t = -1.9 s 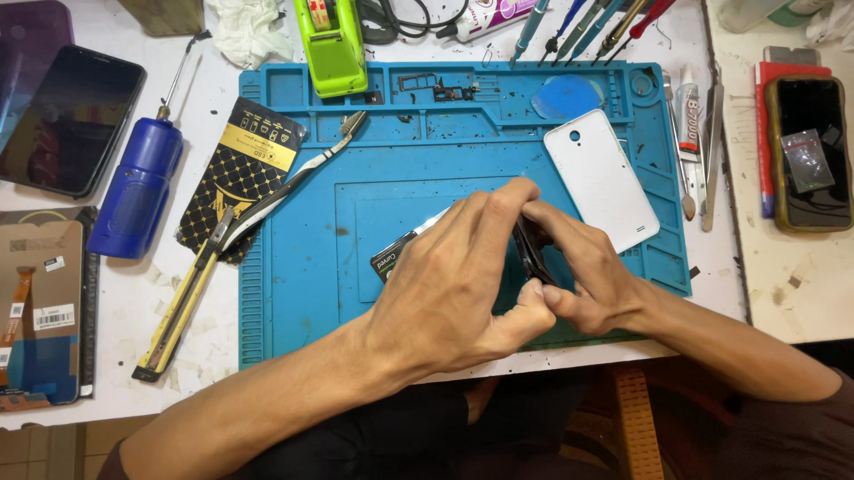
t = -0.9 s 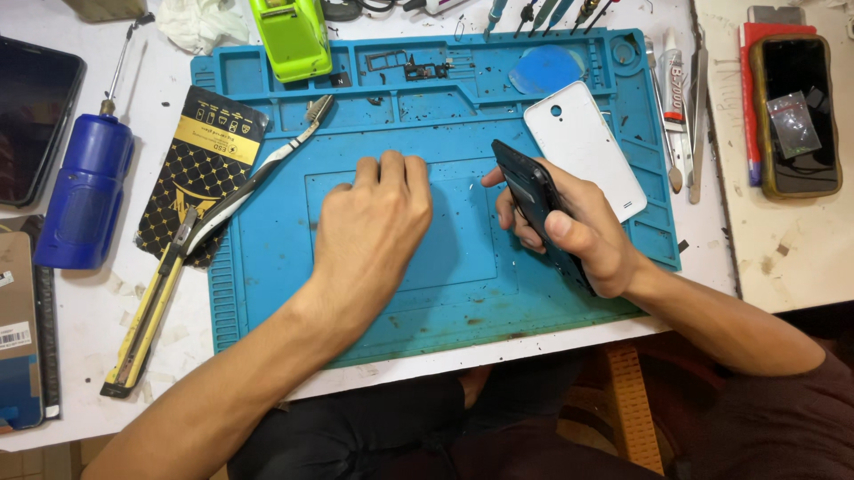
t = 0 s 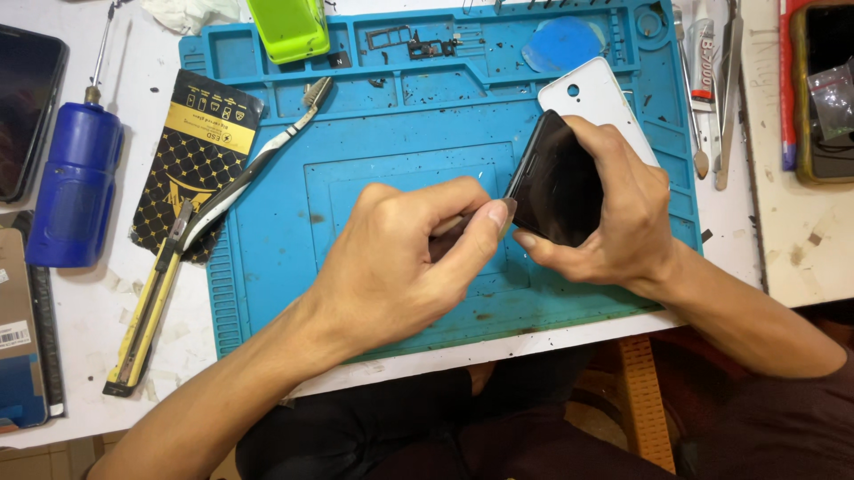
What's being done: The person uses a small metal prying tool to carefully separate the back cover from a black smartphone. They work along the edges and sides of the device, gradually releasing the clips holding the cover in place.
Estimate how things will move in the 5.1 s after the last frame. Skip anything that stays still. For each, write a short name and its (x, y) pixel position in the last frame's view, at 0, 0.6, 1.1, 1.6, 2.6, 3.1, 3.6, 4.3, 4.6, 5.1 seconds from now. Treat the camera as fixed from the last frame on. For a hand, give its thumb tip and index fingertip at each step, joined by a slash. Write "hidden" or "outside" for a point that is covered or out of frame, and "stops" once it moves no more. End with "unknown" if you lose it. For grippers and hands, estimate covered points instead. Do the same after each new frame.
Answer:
black smartphone with exposed battery: (555, 181) (547, 178) (558, 184) (528, 195) (528, 193) (538, 180) (543, 175) (608, 205) (589, 220) (595, 223)
thin metal prying tool: (467, 221) (454, 219) hidden hidden hidden (476, 202) (467, 177) (572, 256) (585, 268) (584, 276)
left hand: (497, 213)/(464, 256) (489, 205)/(458, 239) (515, 229)/(478, 246) (481, 208)/(453, 215) (486, 204)/(463, 212) (493, 200)/(476, 220) (485, 177)/(479, 194) (575, 266)/(543, 254) (553, 275)/(548, 251) (552, 275)/(552, 262)
right hand: (515, 226)/(566, 123) (505, 215)/(559, 115) (519, 230)/(574, 109) (487, 234)/(530, 129) (492, 235)/(523, 129) (503, 220)/(543, 122) (503, 234)/(562, 90) (608, 211)/(652, 164) (621, 216)/(668, 221) (620, 243)/(634, 251)

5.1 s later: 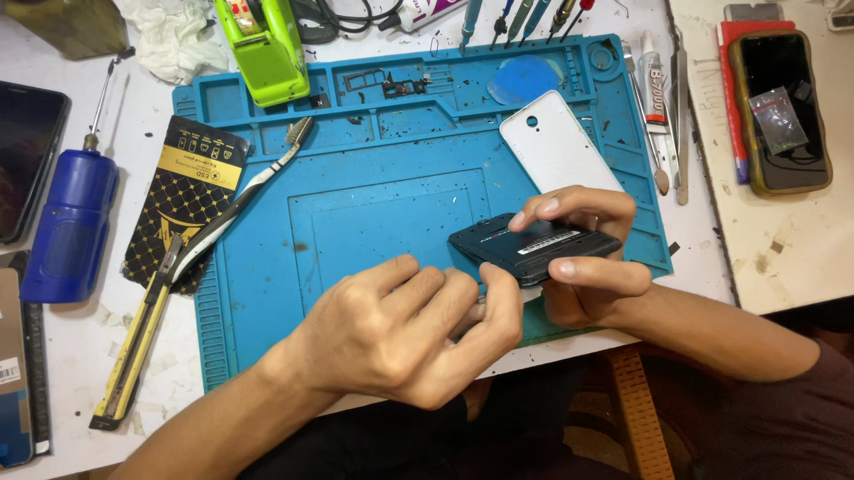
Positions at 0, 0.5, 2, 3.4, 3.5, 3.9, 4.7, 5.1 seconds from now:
black smartphone with exposed battery: (534, 245) (528, 239) (526, 239) (518, 223) (519, 222) (525, 219) (504, 223) (494, 232)
thin metal prying tool: (523, 295) (457, 293) (468, 280) (460, 264) (460, 261) hidden hidden hidden
left hand: (486, 294)/(494, 283) (472, 268)/(489, 271) (456, 264)/(485, 261) (441, 245)/(484, 259) (443, 242)/(484, 255) (437, 236)/(485, 250) (444, 242)/(455, 262) (515, 319)/(458, 296)
right hand: (558, 263)/(569, 269) (554, 256)/(565, 261) (505, 294)/(556, 260) (494, 260)/(545, 251) (492, 252)/(539, 254) (484, 262)/(543, 245) (498, 279)/(543, 240) (511, 285)/(545, 242)

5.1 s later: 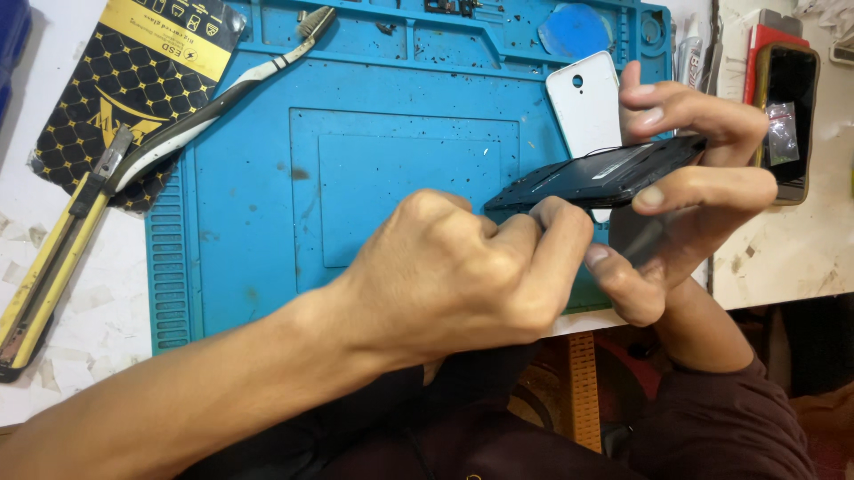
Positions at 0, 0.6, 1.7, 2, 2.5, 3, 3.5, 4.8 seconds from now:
black smartphone with exposed battery: (598, 179) (608, 189) (645, 146) (647, 154) (647, 168) (640, 161) (630, 187) (667, 156)
thin metal prying tool: hidden hidden hidden hidden hidden (559, 210) (504, 239) (566, 202)
left hand: (609, 282)/(531, 250) (576, 227)/(574, 226) (485, 179)/(518, 187) (486, 190)/(511, 204) (526, 203)/(522, 201) (541, 213)/(535, 197) (549, 223)/(528, 218) (562, 202)/(541, 202)
right hand: (607, 243)/(665, 198) (620, 256)/(689, 212) (643, 149)/(698, 108) (656, 159)/(702, 116) (678, 187)/(711, 143) (631, 185)/(698, 132) (635, 229)/(702, 174) (670, 171)/(730, 133)

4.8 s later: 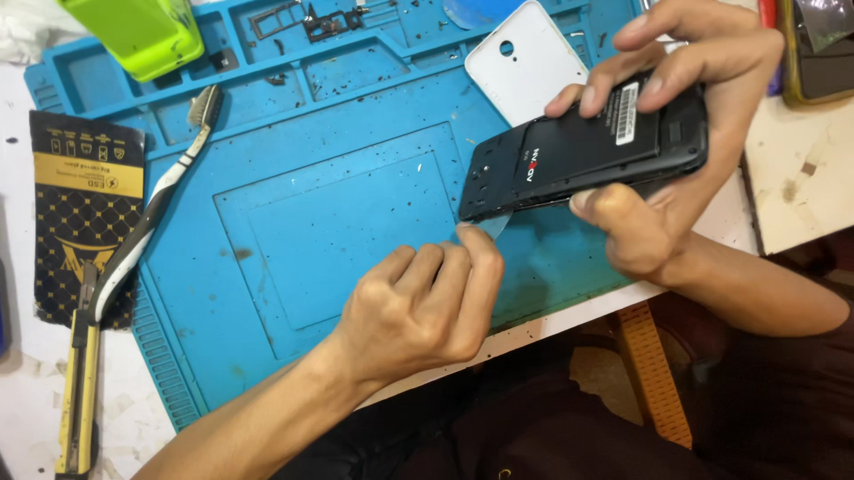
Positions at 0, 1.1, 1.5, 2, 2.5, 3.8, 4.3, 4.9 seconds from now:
black smartphone with exposed battery: (583, 153) (590, 149) (591, 170) (598, 155) (598, 157) (590, 162) (573, 170) (578, 158)
thin metal prying tool: (488, 231) (490, 224) (480, 225) (489, 218) (481, 216) (459, 204) (462, 205) (466, 205)
left hand: (478, 236)/(464, 235) (484, 230)/(461, 232) (468, 232)/(460, 231) (488, 226)/(466, 222) (471, 231)/(458, 225) (430, 224)/(443, 210) (431, 223)/(438, 207) (448, 223)/(446, 207)
right hand: (589, 172)/(657, 102) (585, 163)/(660, 82) (581, 191)/(642, 102) (600, 166)/(643, 103) (592, 165)/(642, 110) (570, 185)/(628, 134) (560, 188)/(617, 135) (578, 178)/(635, 121)

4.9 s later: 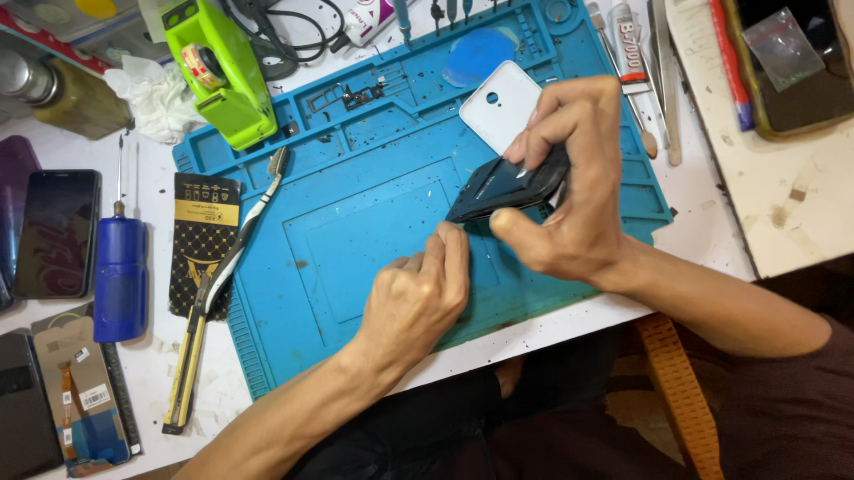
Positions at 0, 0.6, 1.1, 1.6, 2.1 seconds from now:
black smartphone with exposed battery: (508, 187) (508, 172) (507, 177) (558, 138) (606, 153)
thin metal prying tool: (459, 227) (456, 224) (401, 206) (344, 187) (318, 232)
left hand: (442, 240)/(442, 228) (430, 240)/(441, 229) (430, 241)/(439, 227) (360, 211)/(336, 189) (555, 320)/(542, 305)
right hand: (514, 201)/(540, 161) (514, 193)/(539, 149) (516, 193)/(543, 150) (578, 118)/(609, 71) (681, 119)/(675, 104)

